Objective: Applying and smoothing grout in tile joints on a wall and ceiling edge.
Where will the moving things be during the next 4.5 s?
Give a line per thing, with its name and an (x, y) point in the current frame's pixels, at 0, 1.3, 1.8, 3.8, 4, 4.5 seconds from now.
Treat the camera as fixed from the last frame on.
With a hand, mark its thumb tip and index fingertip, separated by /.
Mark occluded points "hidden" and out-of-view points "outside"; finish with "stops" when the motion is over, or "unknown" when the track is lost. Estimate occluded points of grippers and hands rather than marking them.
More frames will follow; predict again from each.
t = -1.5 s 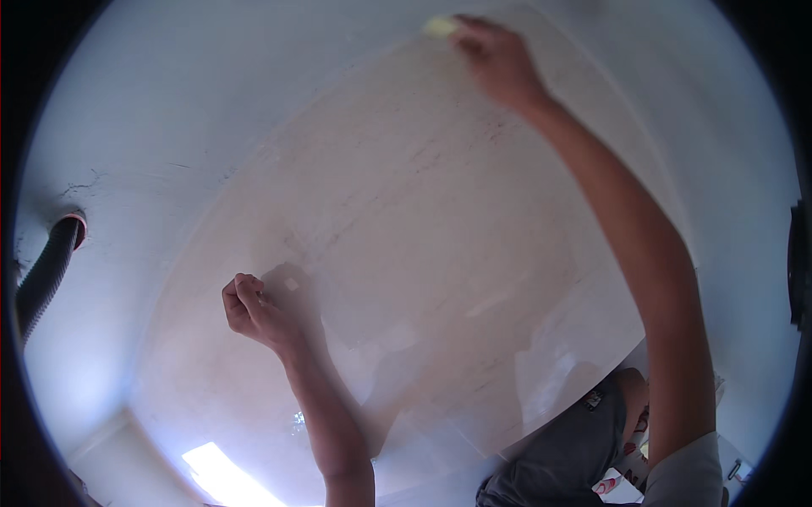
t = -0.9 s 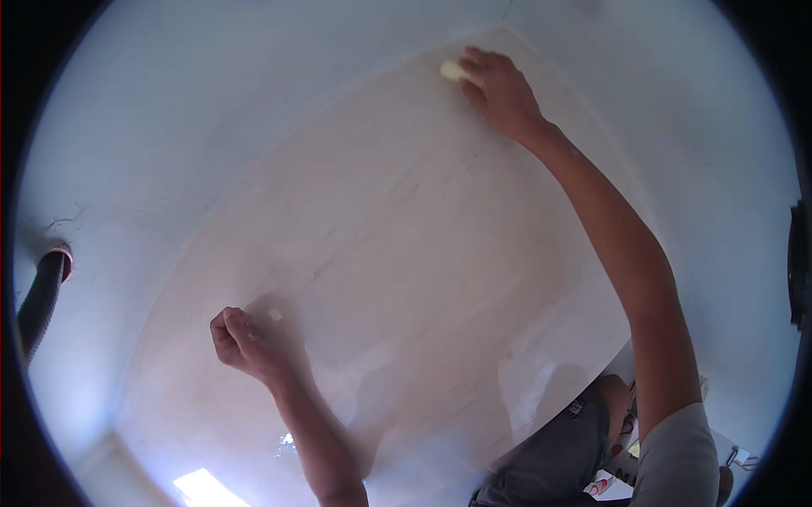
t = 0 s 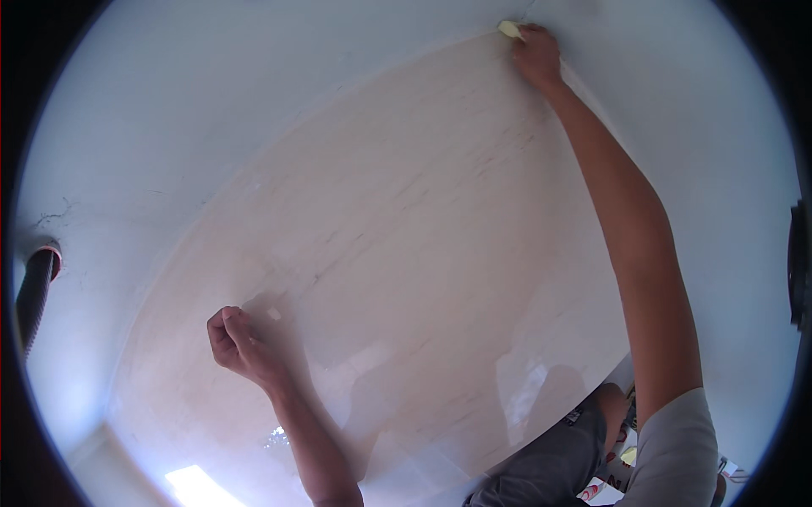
pale yellow sponge: (511, 30) (478, 29) (434, 42) (176, 281) (271, 146) (204, 238)
left hand: (224, 313)/(239, 316) (227, 312)/(240, 315) (228, 314)/(241, 319) (211, 336)/(225, 333) (206, 340)/(217, 338) (206, 345)/(214, 341)
right hand: (510, 41)/(508, 26) (475, 48)/(476, 41) (441, 64)/(438, 46) (192, 289)/(189, 275) (276, 169)/(279, 141) (223, 237)/(223, 231)

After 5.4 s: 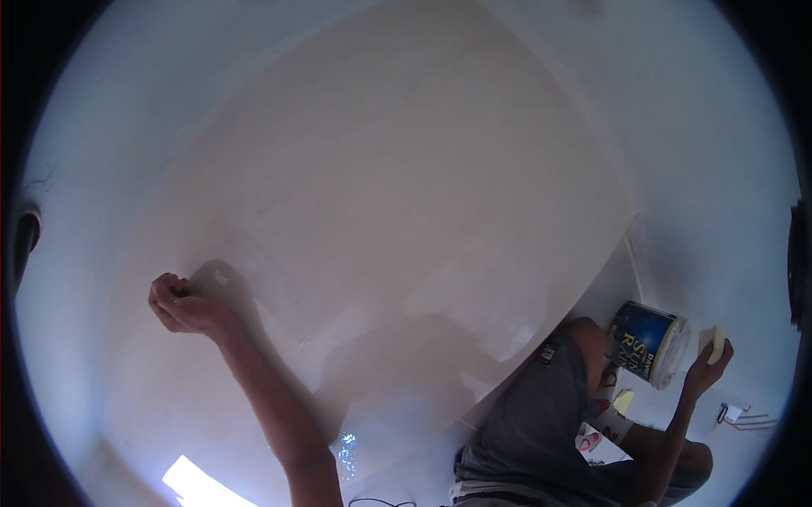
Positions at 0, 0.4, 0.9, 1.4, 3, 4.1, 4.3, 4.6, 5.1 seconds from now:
pale yellow sponge: (717, 345) hidden hidden hidden (666, 345) (430, 12) (436, 11) outside outside
left hand: (155, 286)/(165, 283) (151, 283)/(162, 284) (153, 276)/(161, 272) (156, 246)/(158, 240) (144, 278)/(154, 267) (156, 305)/(167, 301) (157, 310)/(168, 302) (156, 314)/(166, 305) (156, 320)/(164, 307)
right hand: (708, 340)/(716, 332) (657, 341)/(659, 330) (653, 341)/(654, 329) (645, 392)/(649, 381) (658, 355)/(664, 337) (433, 25)/(436, 2) (443, 23)/(441, 5) outside outside

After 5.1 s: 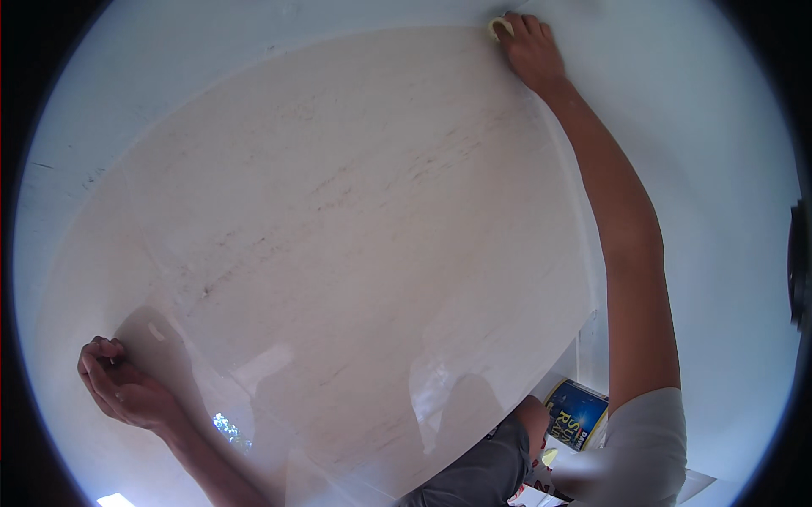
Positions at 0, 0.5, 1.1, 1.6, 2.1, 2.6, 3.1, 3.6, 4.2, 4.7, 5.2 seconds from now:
pale yellow sponge: (500, 27) (503, 27) (503, 29) (487, 29) (542, 109) (500, 50) (564, 214) (545, 205) (493, 38) (520, 99) (541, 89)
left hand: (89, 362)/(97, 347) (87, 360)/(96, 346) (87, 360)/(95, 342) (87, 357)/(95, 339) (88, 353)/(94, 331) (81, 347)/(91, 324) (84, 326)/(92, 310) (87, 330)/(102, 322) (91, 339)/(102, 330) (92, 334)/(103, 321) (92, 327)/(106, 322)
right hand: (514, 41)/(498, 26) (515, 39)/(501, 25) (516, 43)/(504, 27) (504, 45)/(491, 27) (562, 114)/(548, 99) (517, 62)/(505, 50) (586, 225)/(571, 210) (549, 219)/(559, 190) (506, 54)/(502, 35) (535, 128)/(527, 113) (549, 105)/(545, 83)

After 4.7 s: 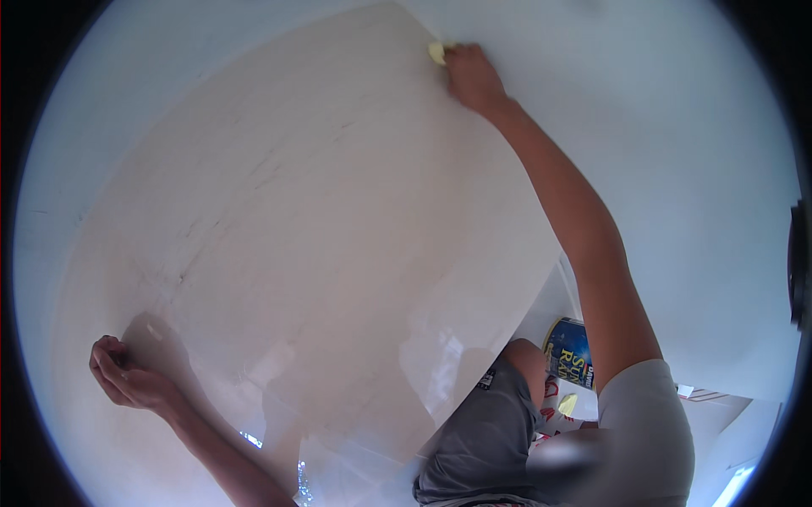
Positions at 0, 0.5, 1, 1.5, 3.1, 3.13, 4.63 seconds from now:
pale yellow sponge: (439, 52) (446, 35) (337, 156) (379, 143) (488, 109) (499, 127) (494, 107)
left hand: (100, 353)/(107, 341) (98, 346)/(109, 339) (94, 353)/(105, 346) (100, 344)/(110, 337) (96, 347)/(106, 336) (96, 347)/(106, 336) (96, 328)/(105, 318)
right hand: (461, 75)/(449, 63) (458, 47)/(449, 29) (367, 147)/(350, 134) (404, 126)/(389, 112) (487, 125)/(484, 114) (500, 146)/(496, 135) (495, 126)/(497, 116)

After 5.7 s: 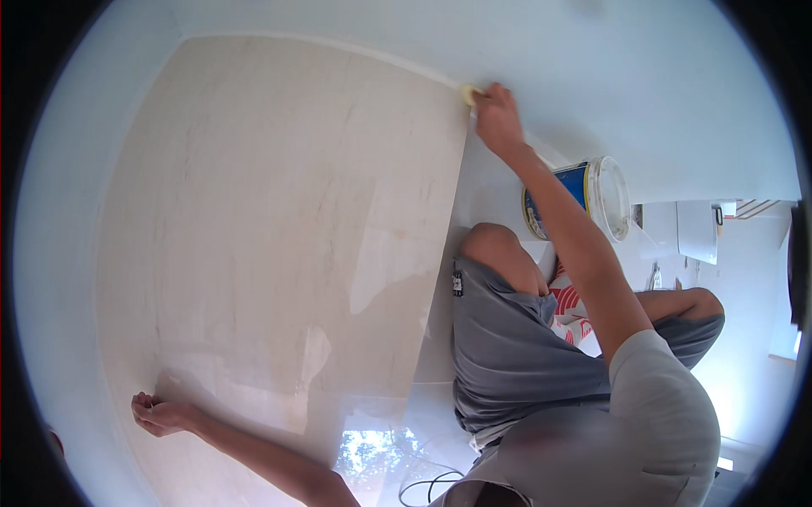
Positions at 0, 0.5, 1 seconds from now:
right hand: (483, 110)/(475, 100) (585, 188)/(580, 183) (571, 191)/(565, 183)

